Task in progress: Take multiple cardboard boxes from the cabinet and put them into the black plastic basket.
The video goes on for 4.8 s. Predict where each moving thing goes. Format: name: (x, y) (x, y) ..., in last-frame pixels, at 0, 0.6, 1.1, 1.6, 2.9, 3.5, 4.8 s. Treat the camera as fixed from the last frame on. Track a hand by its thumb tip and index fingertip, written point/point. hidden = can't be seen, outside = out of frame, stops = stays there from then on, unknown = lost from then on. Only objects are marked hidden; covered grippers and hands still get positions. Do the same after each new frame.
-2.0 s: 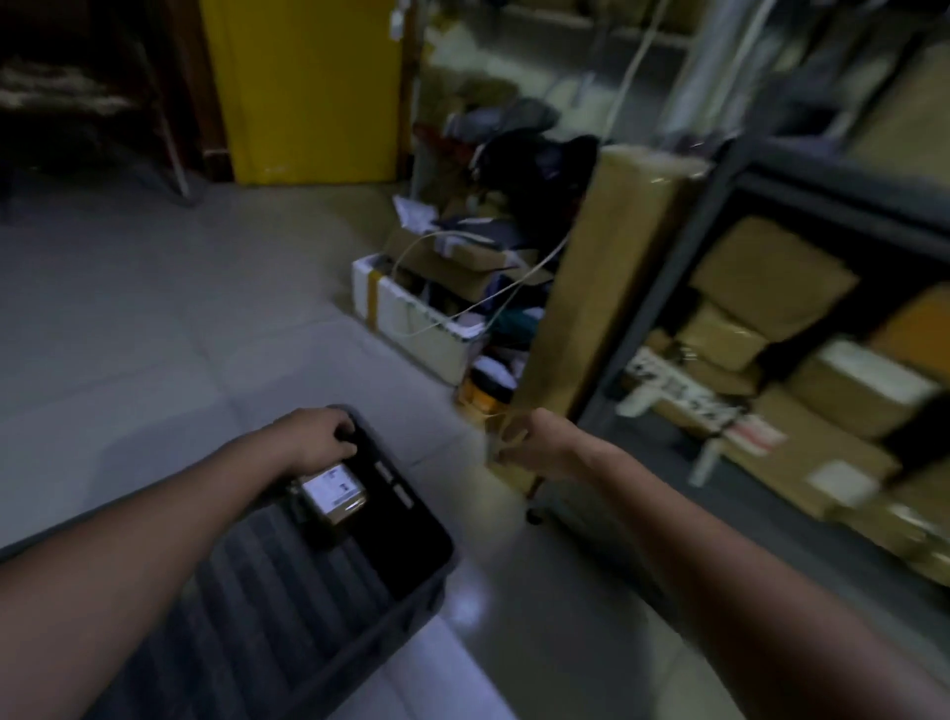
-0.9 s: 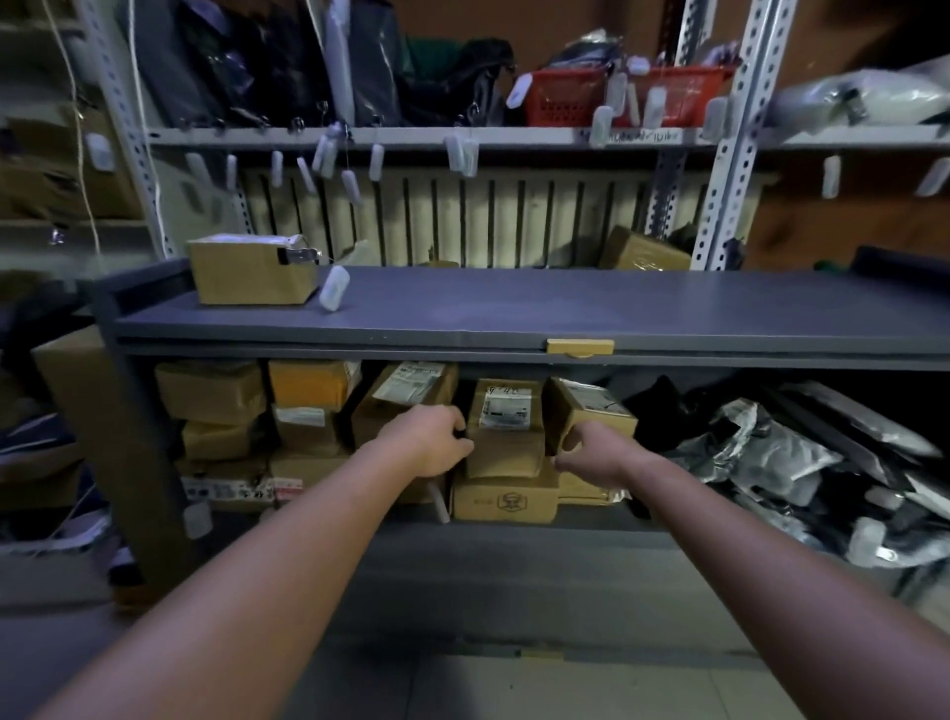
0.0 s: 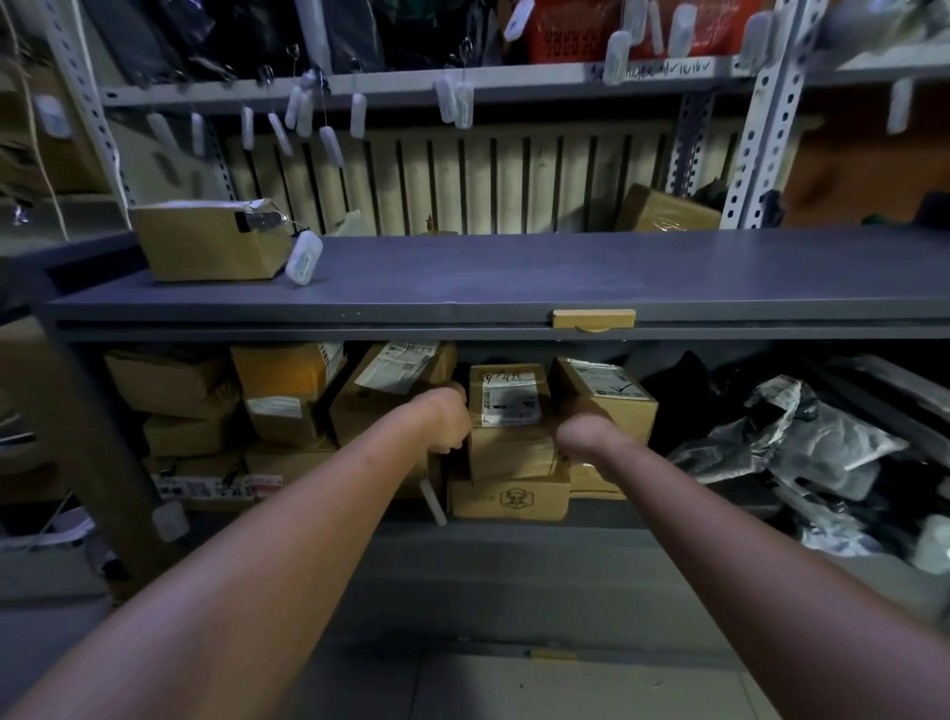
small cardboard box with handwritten label: (511, 419) (518, 469) (463, 603) (448, 608) (450, 643) (451, 708) outside
left hand: (454, 430)/(454, 425) (460, 449)/(469, 447) (411, 580)/(411, 560) (417, 635)/(388, 561) (423, 692)/(386, 563) outside/(406, 653) (362, 678)/(359, 669)
right hand: (559, 429)/(552, 434) (569, 459)/(563, 471) (530, 622)/(524, 604) (516, 662)/(513, 633) (481, 708)/(504, 636) (481, 667)/(477, 692) outside/(471, 655)

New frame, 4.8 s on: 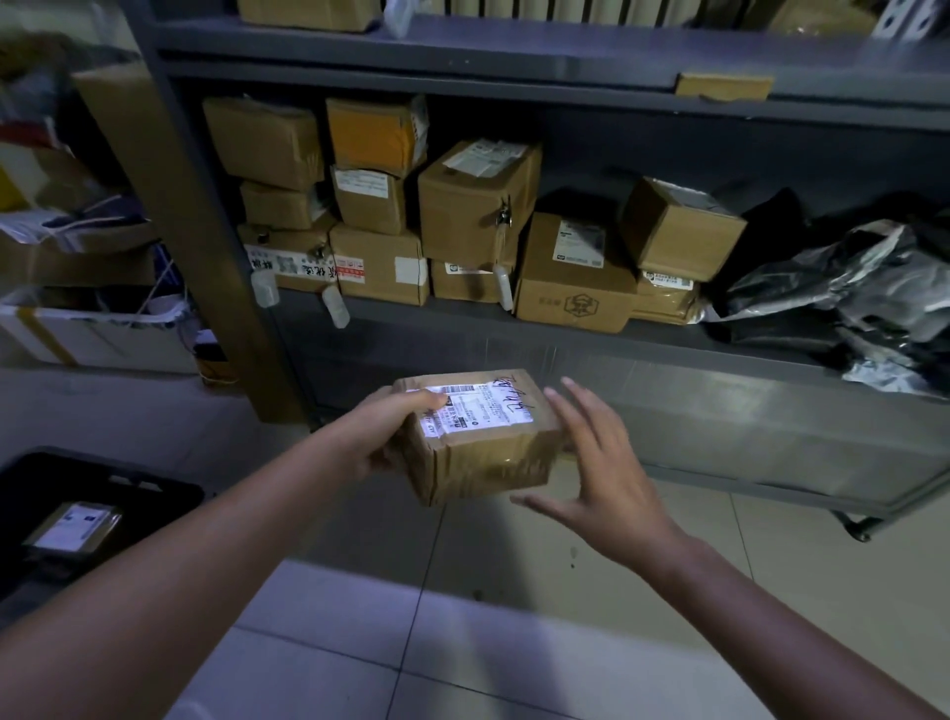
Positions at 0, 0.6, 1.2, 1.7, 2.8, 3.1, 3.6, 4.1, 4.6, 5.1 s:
small cardboard box with handwritten label: (479, 435) (515, 426) (483, 453) (485, 407) (539, 429) (513, 436) (466, 454) (389, 402) (238, 386) (60, 416)
left hand: (447, 400)/(440, 400) (479, 430)/(459, 437) (447, 378)/(461, 416) (452, 451)/(461, 366) (394, 448)/(429, 358) (397, 389)/(395, 359) (429, 427)/(440, 438) (356, 416)/(356, 390) (193, 393)/(209, 384) (12, 429)/(13, 422)
right hand: (514, 495)/(545, 386) (538, 437)/(564, 395) (524, 504)/(520, 404) (544, 424)/(542, 414) (586, 416)/(580, 428) (566, 417)/(553, 425) (526, 387)/(513, 400) (427, 407)/(431, 392) (280, 380)/(282, 367) (75, 397)/(98, 384)

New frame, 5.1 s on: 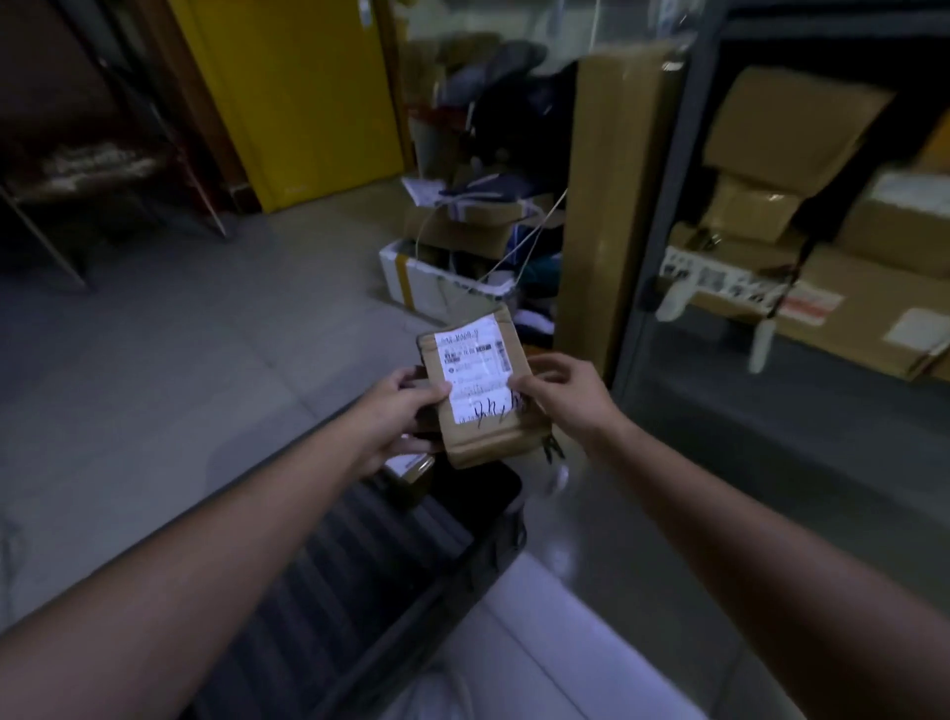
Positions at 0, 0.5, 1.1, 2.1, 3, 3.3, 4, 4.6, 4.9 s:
small cardboard box with handwritten label: (482, 387) (395, 422) (392, 433) (393, 436) hidden hidden hidden hidden hidden
left hand: (451, 388)/(444, 377) (369, 424)/(363, 421) (371, 437)/(359, 439) (354, 421)/(345, 419) (753, 312)/(712, 284) outside outside outside outside
right hand: (505, 376)/(516, 366) (415, 411)/(417, 402) (404, 417)/(403, 413) (403, 405)/(411, 394) outside outside outside outside outside

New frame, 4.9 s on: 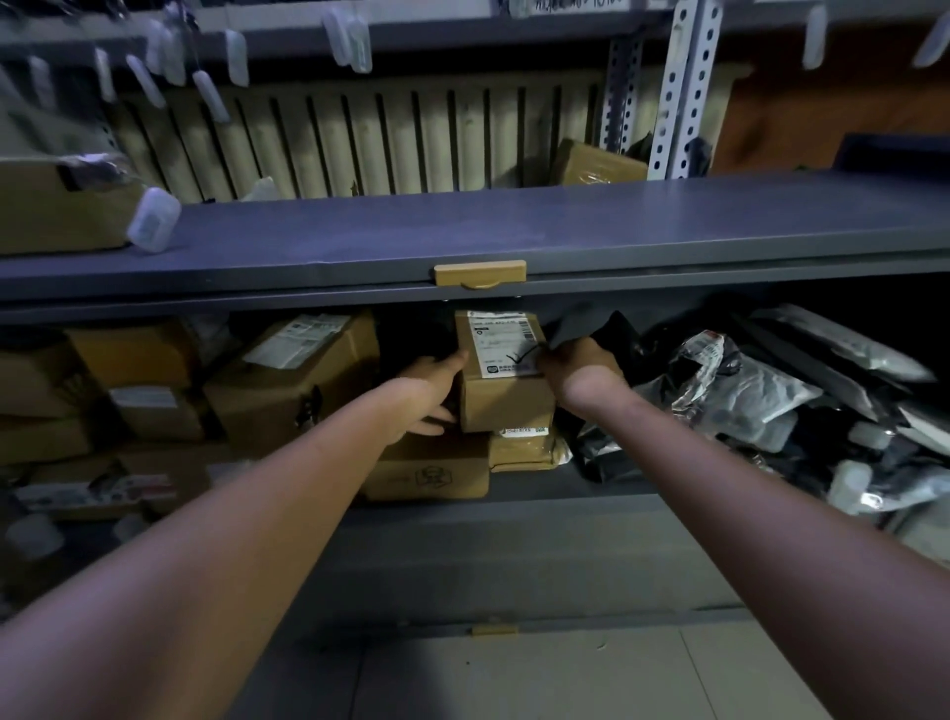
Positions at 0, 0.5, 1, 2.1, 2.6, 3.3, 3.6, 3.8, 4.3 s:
small cardboard box with check-marked label: (503, 370) (418, 493) (276, 670) (268, 713) outside outside (278, 702) (263, 706) outside
left hand: (466, 352)/(443, 360) (347, 498)/(357, 486) outside/(187, 689) outside/(192, 718) outside outside/(198, 661) outside/(223, 702) outside/(207, 688) outside
right hand: (538, 355)/(544, 369) (468, 499)/(468, 510) outside/(335, 681) outside outside/(354, 686) outside/(360, 678) outside outside outside/(279, 704)

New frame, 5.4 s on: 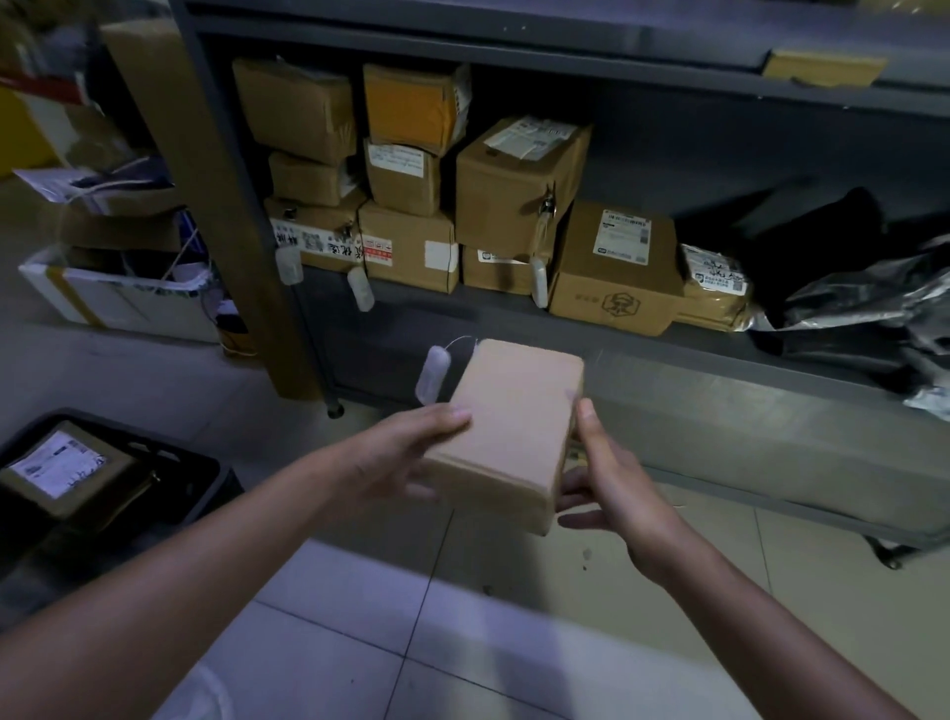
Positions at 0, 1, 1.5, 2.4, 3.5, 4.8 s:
small cardboard box with check-marked label: (508, 430) (492, 416) (505, 425) (426, 370) outside outside
left hand: (469, 417)/(480, 431) (423, 359)/(459, 402) (452, 395)/(467, 403) (376, 360)/(388, 360) outside outside
right hand: (585, 400)/(551, 421) (529, 451)/(536, 423) (558, 408)/(552, 416) (491, 382)/(500, 369) (38, 382)/(59, 380) (21, 431)/(68, 391)

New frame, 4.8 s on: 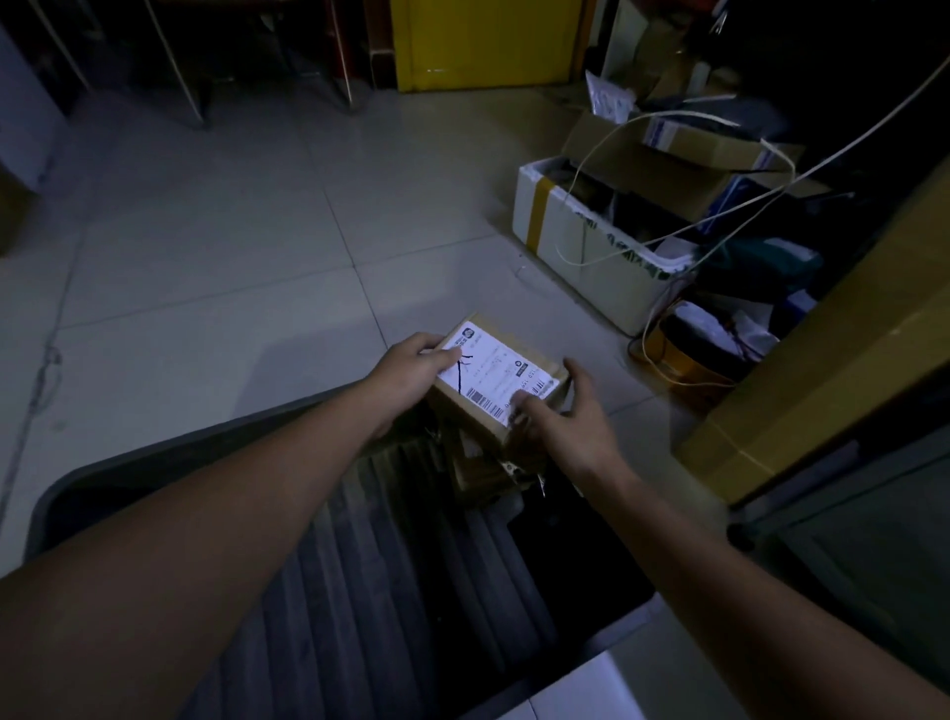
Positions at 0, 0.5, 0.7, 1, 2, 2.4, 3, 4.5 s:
small cardboard box with check-marked label: (497, 382) (492, 388) (497, 389) (500, 393) (693, 667) hidden hidden hidden
left hand: (458, 349)/(457, 345) (453, 364)/(442, 371) (455, 367)/(439, 369) (454, 375)/(451, 379) outside unknown
right hand: (518, 392)/(559, 353) (536, 374)/(549, 385) (538, 386)/(553, 401) (541, 387)/(553, 401) unknown

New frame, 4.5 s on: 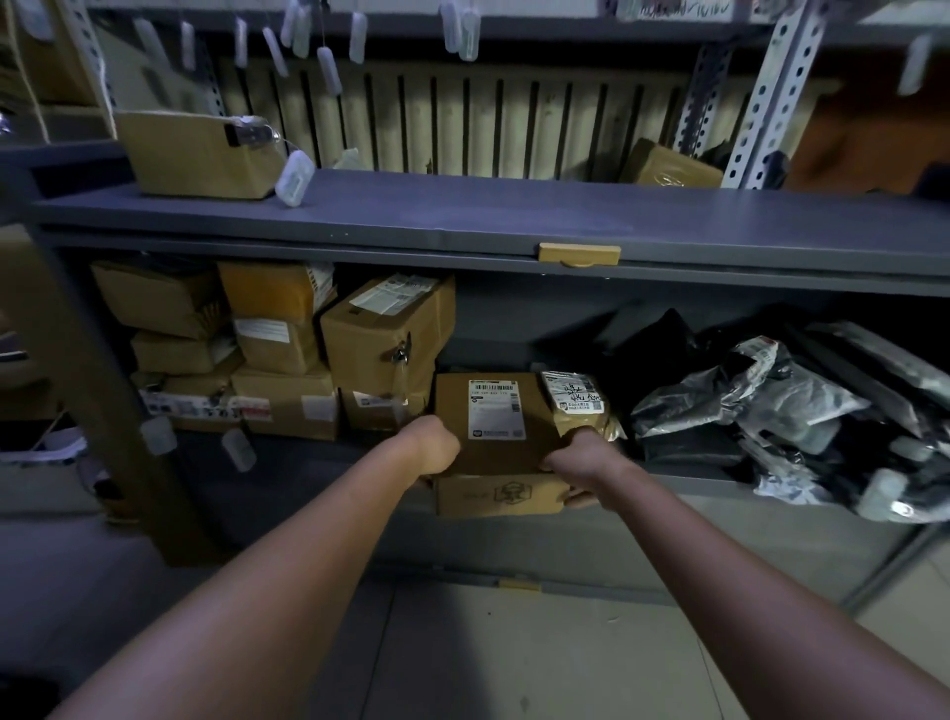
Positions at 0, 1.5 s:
wide flat cardboard box with printed logo: (499, 442) (471, 406)
left hand: (449, 440)/(443, 445) (415, 497)/(367, 413)
right hand: (544, 460)/(549, 461) (524, 502)/(555, 446)

